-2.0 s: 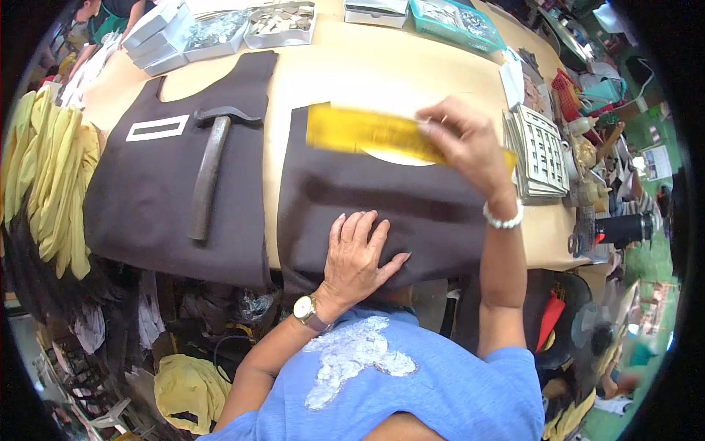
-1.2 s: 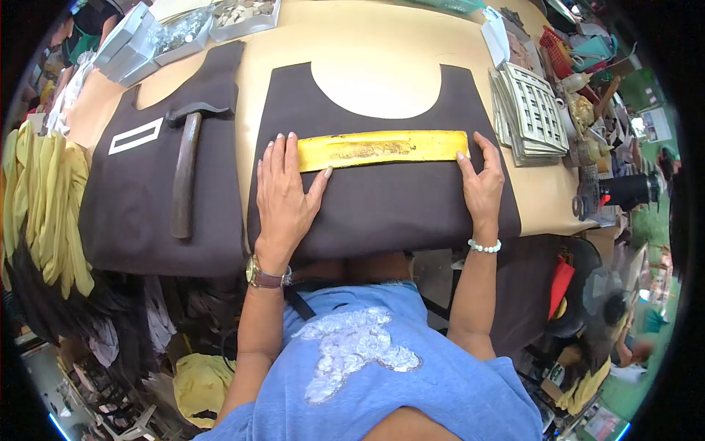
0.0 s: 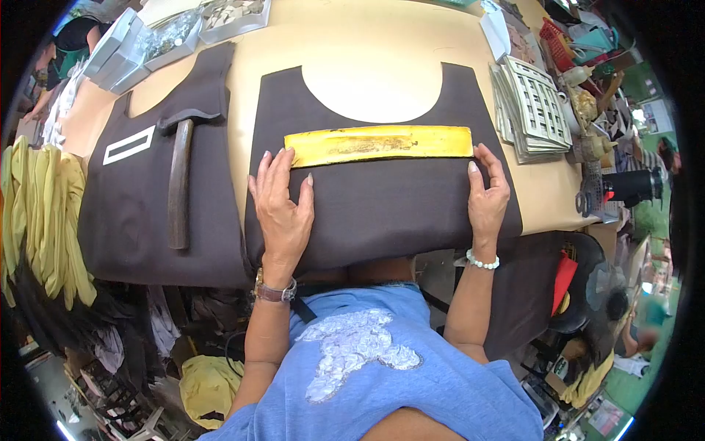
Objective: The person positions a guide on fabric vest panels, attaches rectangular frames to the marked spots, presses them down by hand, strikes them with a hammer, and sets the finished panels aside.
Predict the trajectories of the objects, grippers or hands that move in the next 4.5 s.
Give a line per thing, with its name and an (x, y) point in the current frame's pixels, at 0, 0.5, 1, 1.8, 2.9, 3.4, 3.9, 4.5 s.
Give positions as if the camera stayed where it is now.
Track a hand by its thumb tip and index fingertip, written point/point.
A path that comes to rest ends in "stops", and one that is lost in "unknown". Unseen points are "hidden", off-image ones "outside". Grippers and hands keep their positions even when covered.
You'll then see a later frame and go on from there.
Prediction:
left hand: (306, 181)/(291, 150) (306, 180)/(296, 151) (307, 180)/(293, 151) (307, 180)/(296, 155) (317, 172)/(320, 147) (331, 170)/(333, 145) stops

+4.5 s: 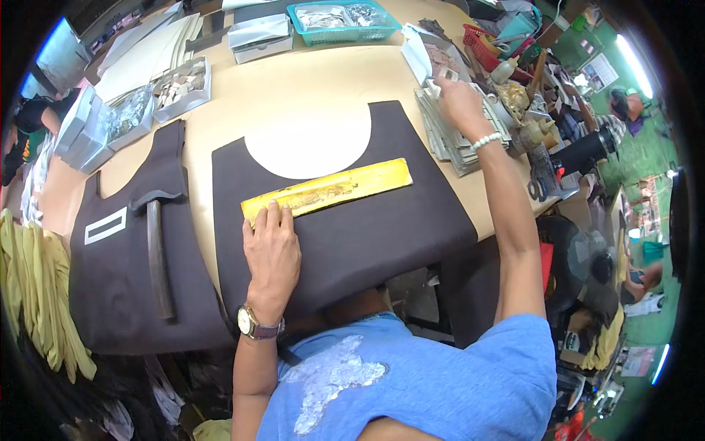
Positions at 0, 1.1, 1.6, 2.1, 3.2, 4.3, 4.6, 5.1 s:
white rectangular frame: (444, 77) (450, 79) (349, 225) (334, 221) (334, 221) (328, 221) (331, 220) (334, 219)
left hand: (287, 229)/(283, 207) (285, 228)/(285, 207) (263, 219)/(265, 193) (281, 232)/(264, 191) (279, 235)/(268, 189) (279, 256)/(290, 231) (274, 260)/(291, 234) (274, 264)/(290, 233)
right hand: (445, 93)/(440, 92) (437, 102)/(441, 104) (390, 204)/(397, 176) (378, 204)/(387, 178) (385, 206)/(398, 185) (331, 239)/(345, 200) (389, 214)/(397, 183) (308, 262)/(310, 242)

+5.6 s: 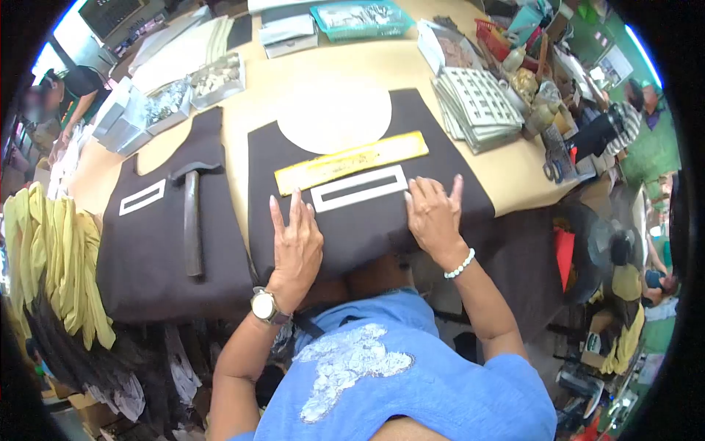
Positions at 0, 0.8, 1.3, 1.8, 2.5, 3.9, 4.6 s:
dark brown vest panel: (363, 217) (356, 213) (303, 220) (79, 342) (169, 246) (162, 245) (178, 257)
white rectangular frame: (359, 189) (359, 189) (272, 201) hidden (143, 185) (152, 187) (134, 197)
left hand: (306, 230)/(307, 207) (290, 215)/(270, 195) (181, 294)/(157, 261) unknown
right hand: (408, 196)/(414, 185) (386, 124)/(396, 112) (430, 142)/(434, 124) unknown

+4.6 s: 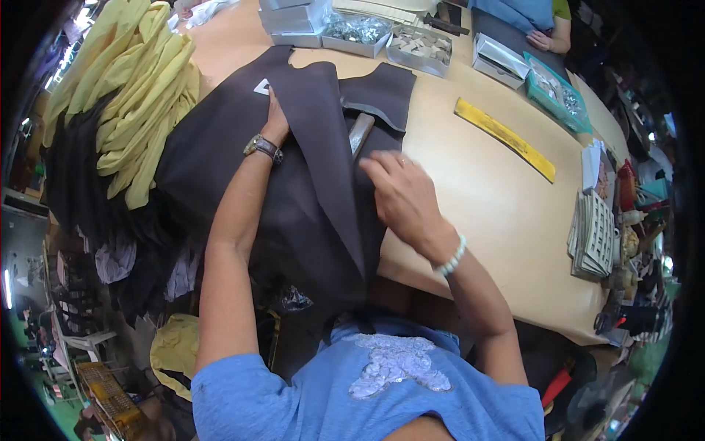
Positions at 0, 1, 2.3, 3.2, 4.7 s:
dark brown vest panel: (292, 182) (221, 149) (329, 170) stops
white rectangular frame: (263, 87) (266, 86) (291, 89) stops
hammer: (360, 132) (286, 234) (358, 145) stops
dark brown vest panel: (578, 367) (578, 367) (578, 367) (537, 387) (554, 260)
left hand: (304, 91)/(305, 81) (335, 100)/(313, 83) (326, 96)/(319, 76) (457, 250)/(474, 209) (420, 229)/(420, 178)
right hand: (379, 185)/(368, 162) (277, 256)/(270, 245) (422, 272)/(420, 245) (540, 337)/(546, 335) (518, 291)/(546, 278)

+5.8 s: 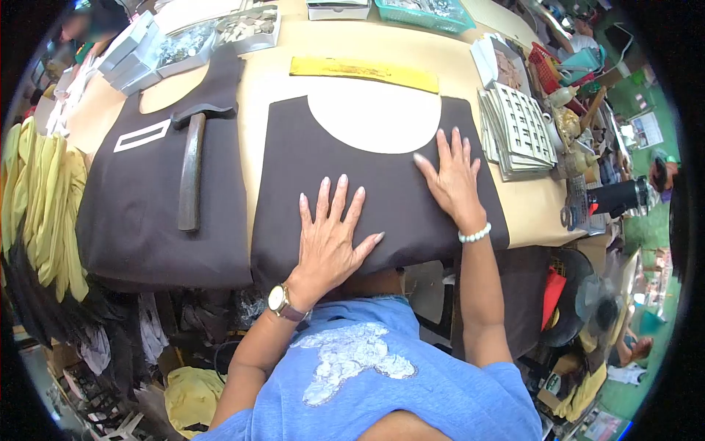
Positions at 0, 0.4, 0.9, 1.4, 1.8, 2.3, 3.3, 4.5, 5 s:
yellow guide strip: (366, 71) (363, 70) (364, 188) (373, 155) (375, 128) (378, 130) (376, 129) (381, 124) (379, 123)
dark brown vest panel: (383, 209) (374, 220) (374, 220) (374, 220) (382, 198) stops
right hand: (420, 158)/(443, 132) (377, 76)/(386, 65) (409, 154)/(424, 135) (436, 165)/(455, 142) (439, 140)/(459, 121) (465, 136)/(471, 129) (470, 139)/(475, 130) (473, 140)/(475, 131) (461, 143)/(461, 136)

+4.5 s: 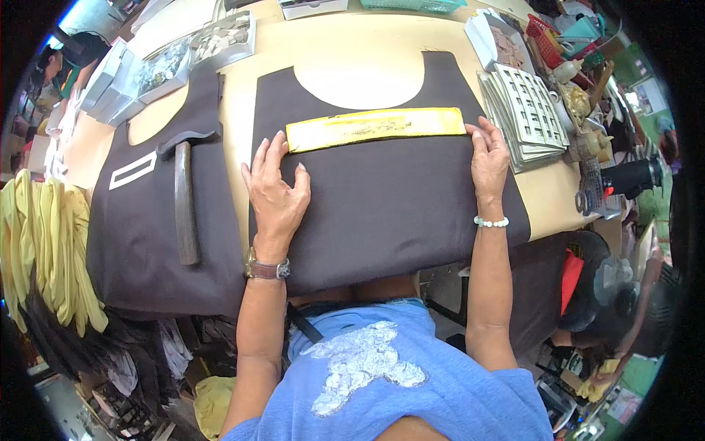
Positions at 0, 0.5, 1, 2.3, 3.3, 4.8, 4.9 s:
left hand: (295, 168)/(279, 134) (297, 168)/(287, 140) (299, 172)/(297, 148) (298, 170)/(298, 148) (305, 175)/(309, 141) (337, 165)/(344, 135) (337, 165)/(344, 135)
right hand: (477, 132)/(480, 120) (465, 137)/(464, 128) (452, 154)/(461, 129) stops

